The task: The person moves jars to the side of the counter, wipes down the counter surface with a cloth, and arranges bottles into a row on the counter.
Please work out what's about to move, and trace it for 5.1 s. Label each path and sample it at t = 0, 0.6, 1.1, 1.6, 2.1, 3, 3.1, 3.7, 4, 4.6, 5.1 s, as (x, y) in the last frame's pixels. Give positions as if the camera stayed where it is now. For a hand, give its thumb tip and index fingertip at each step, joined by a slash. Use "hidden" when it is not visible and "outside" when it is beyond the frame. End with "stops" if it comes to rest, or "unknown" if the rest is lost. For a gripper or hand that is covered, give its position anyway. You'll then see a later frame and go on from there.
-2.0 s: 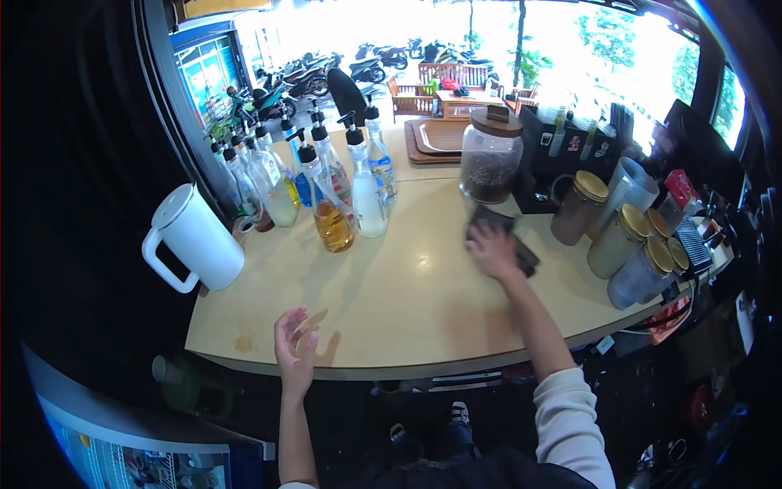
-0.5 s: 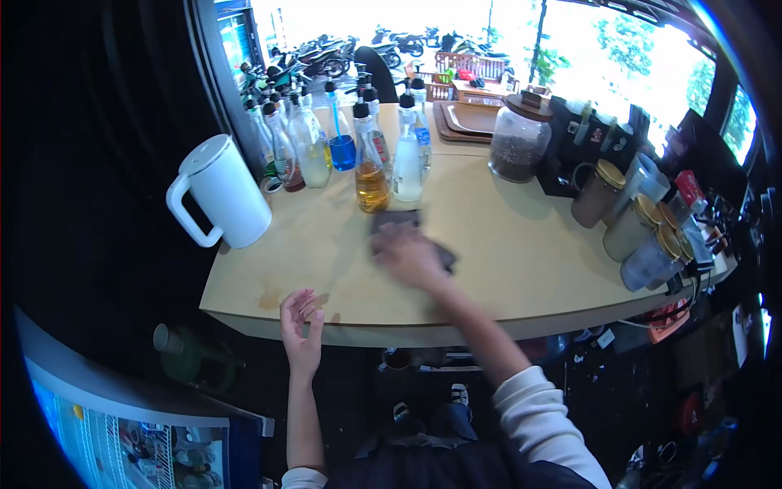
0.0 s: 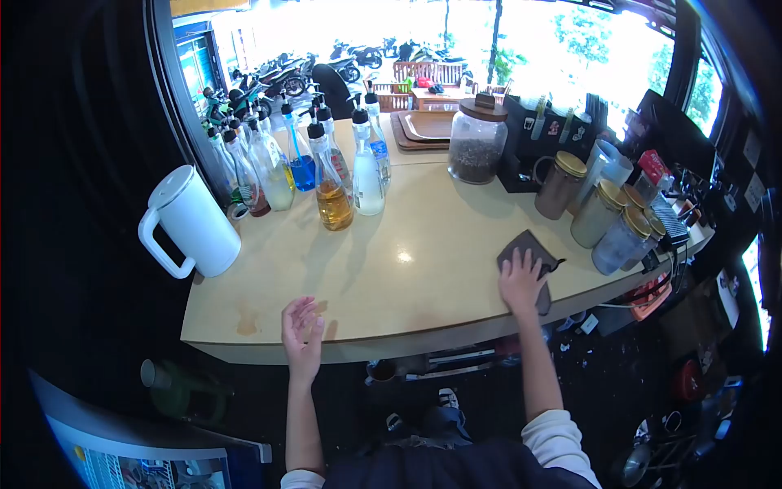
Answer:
dark brown cloth: (527, 269) (361, 277) stops
pump bottle of white syrup: (368, 178) (368, 178) (368, 169) (416, 149) (432, 145) (438, 138) (438, 138) (440, 132) stops
left hand: (318, 318)/(302, 297) (340, 271)/(324, 248) (379, 223)/(363, 204) (427, 168)/(398, 154) (444, 157)/(421, 146) (449, 165)/(427, 148) (450, 166)/(428, 149) (443, 184)/(422, 159) (393, 193)/(384, 171) (395, 177)/(372, 159) (401, 174)/(378, 164)
right hand: (501, 265)/(513, 251) (356, 218)/(370, 193) (362, 199)/(382, 173) (411, 180)/(427, 157) (436, 184)/(446, 153) (452, 199)/(452, 185) (451, 199)/(452, 185) (451, 200)/(452, 189) (405, 180)/(409, 160) (376, 179)/(397, 151) (440, 202)/(446, 182)

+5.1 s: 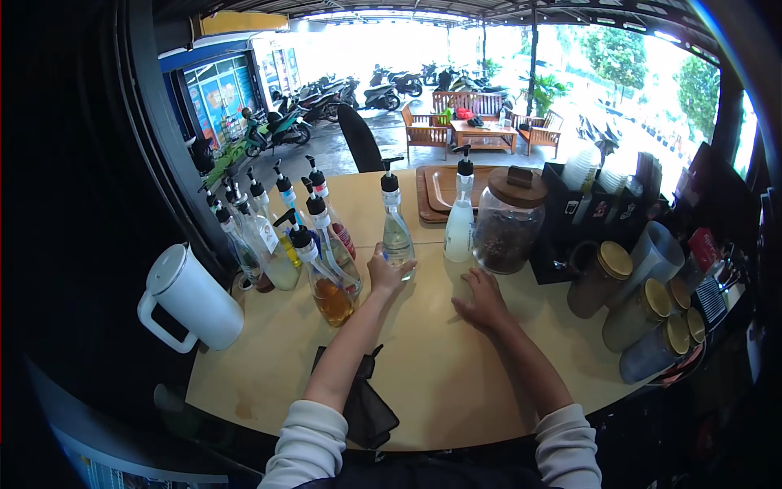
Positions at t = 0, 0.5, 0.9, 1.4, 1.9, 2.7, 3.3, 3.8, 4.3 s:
dark brown cloth: (364, 397) (364, 397) (364, 397) (364, 397) (364, 397) (364, 397) (364, 397) (364, 397) (384, 330)
clear pump bottle with blue print: (396, 238) (426, 224) stops
pump bottle of clear syrup: (337, 254) (337, 254) (337, 254) (337, 254) (337, 254) (376, 265) (458, 263) stops
pump bottle of amber syrup: (326, 289) (326, 289) (326, 289) (326, 289) (327, 280) (467, 287) (505, 272) stops
left hand: (414, 263)/(389, 249) (446, 247)/(422, 231) (445, 249)/(419, 229) (409, 316)/(405, 287) (308, 260)/(312, 251) (395, 287)/(369, 261) (473, 287)/(441, 258) (408, 289)/(397, 257) (290, 315)/(278, 292)
right hand: (456, 302)/(466, 276) (455, 301)/(466, 276) (455, 300)/(466, 276) (435, 304)/(442, 278) (320, 313)/(347, 280) (450, 310)/(475, 287) (487, 296)/(513, 270) (434, 331)/(438, 313) (368, 325)/(379, 296)

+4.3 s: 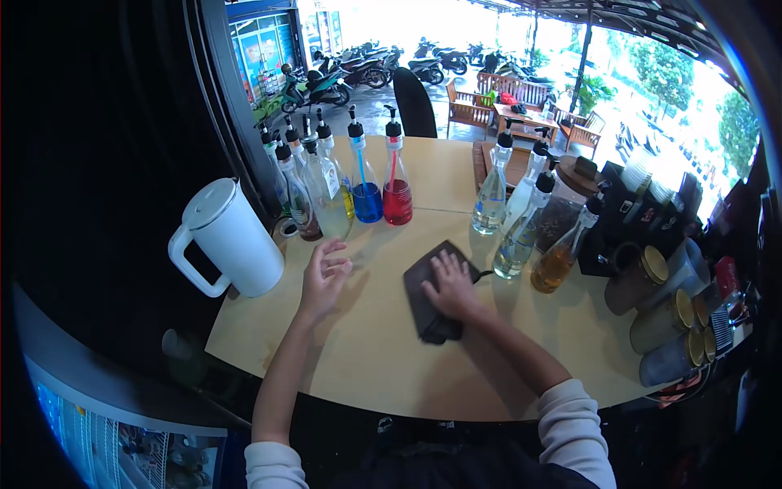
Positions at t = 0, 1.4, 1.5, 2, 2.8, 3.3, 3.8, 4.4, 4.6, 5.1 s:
dark brown cloth: (437, 293) (386, 329) (413, 310) (398, 285) (354, 325) (359, 312) stops
pump bottle of clear syrup: (518, 240) (518, 240) (518, 240) (518, 240) (518, 240) (522, 230) (471, 218) (457, 196) stops
left hand: (350, 265)/(338, 239) (401, 266)/(396, 237) (399, 266)/(393, 236) (373, 286)/(363, 255) (429, 265)/(426, 236) (523, 274)/(511, 237) (481, 250)/(464, 227) (469, 223)/(453, 204) stops
right hand: (423, 286)/(436, 258) (364, 331)/(357, 299) (392, 313)/(392, 279) (373, 287)/(378, 256) (358, 323)/(354, 291) (510, 294)/(514, 285) (488, 278)/(496, 262) stops

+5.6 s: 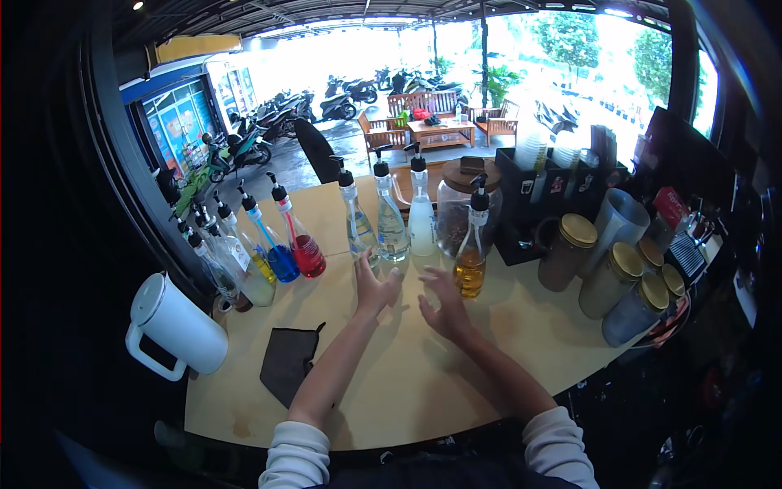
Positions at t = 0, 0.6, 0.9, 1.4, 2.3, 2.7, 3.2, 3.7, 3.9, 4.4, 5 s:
pump bottle of amber syrup: (470, 259) (465, 259) (418, 263) (334, 261) (328, 255) (329, 243) stops
left hand: (393, 269)/(363, 247) (418, 294)/(411, 273) (377, 297)/(368, 277) (323, 302)/(310, 285) (340, 260)/(312, 241) (339, 250)/(313, 228) (338, 245)/(311, 224) (336, 248)/(310, 225) (336, 254)/(308, 232) (257, 293)/(233, 278) (227, 272)/(212, 266)
right hand: (420, 302)/(423, 279) (449, 289)/(472, 258) (404, 297)/(424, 265) (324, 291)/(341, 259) (366, 301)/(371, 276) stops

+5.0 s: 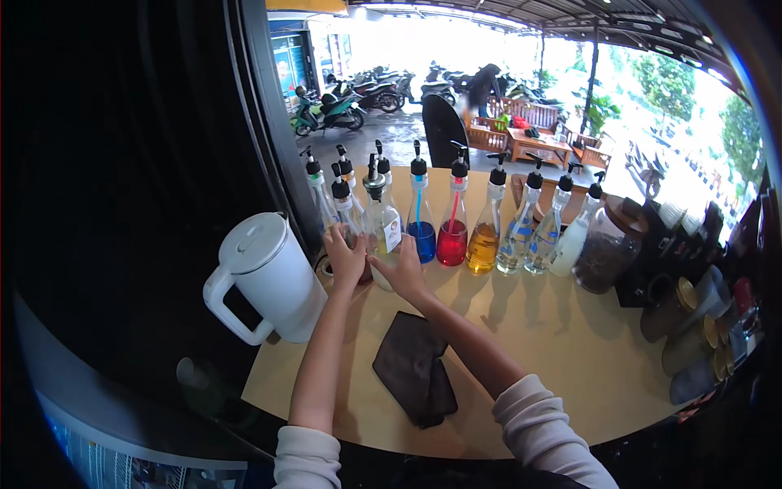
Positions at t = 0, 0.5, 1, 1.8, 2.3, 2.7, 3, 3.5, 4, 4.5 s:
pump bottle of brown syrup: (352, 238) (452, 259) (608, 291) (622, 290) stops
square glass bottle with pourer and label: (384, 235) (507, 260) (646, 292) (659, 293) stops
pump bottle of yellow syrup: (387, 196) (387, 196) (387, 196) (387, 196) (387, 196) (390, 226) (389, 229) (429, 261) (561, 311) (578, 302)
pump bottle of blue syrup: (420, 227) (420, 227) (420, 227) (420, 227) (420, 227) (419, 227) (418, 231) (476, 283) (604, 333) (604, 320)
left hand: (359, 234)/(339, 222) (467, 244)/(452, 223) (629, 285)/(618, 264) (634, 292)/(624, 263) (477, 262)/(462, 237) (391, 195)/(373, 180) (392, 193)/(384, 194) (437, 222)/(431, 210) (591, 279)/(579, 265) (611, 272)/(598, 260)
right hand: (370, 259)/(396, 237) (491, 283)/(516, 260) (635, 310)/(651, 297) (656, 311)/(679, 301) (541, 303)/(546, 294) (401, 207)/(428, 181) (407, 196)/(422, 192) (489, 241)/(500, 236) (627, 299)/(632, 294) (627, 290)/(630, 285)

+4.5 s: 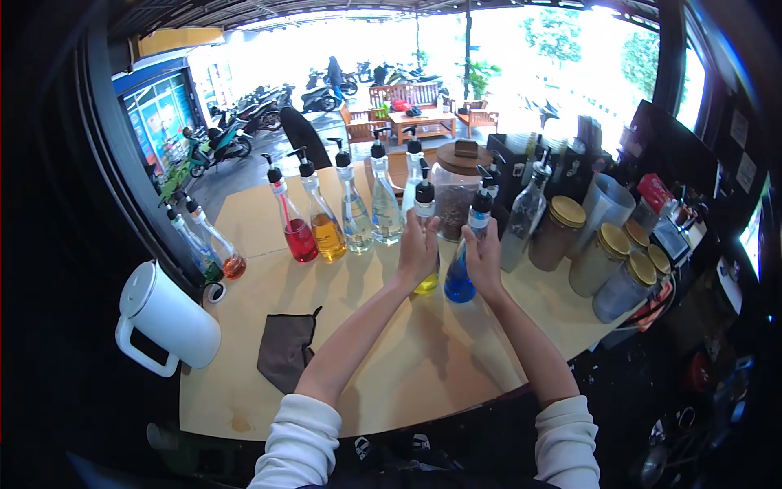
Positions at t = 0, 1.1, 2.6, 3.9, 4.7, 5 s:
dark brown cloth: (286, 350) (286, 350) (286, 350) (286, 350) (286, 350) (288, 367)
pump bottle of green syrup: (202, 254) (195, 250) (339, 312) (470, 291) (458, 300) (458, 300)
pump bottle of orange syrup: (224, 248) (224, 248) (404, 314) (514, 287) (501, 299) (501, 299)
left hand: (437, 217)/(424, 210) (197, 237)/(177, 244) (337, 285)/(334, 278) (490, 268)/(478, 258) (266, 337)/(258, 328) (276, 337)/(263, 325)
right hand: (465, 228)/(472, 222) (219, 252)/(226, 235) (397, 302)/(404, 279) (519, 275)/(536, 253) (303, 329)/(305, 308) (270, 321)/(273, 314)

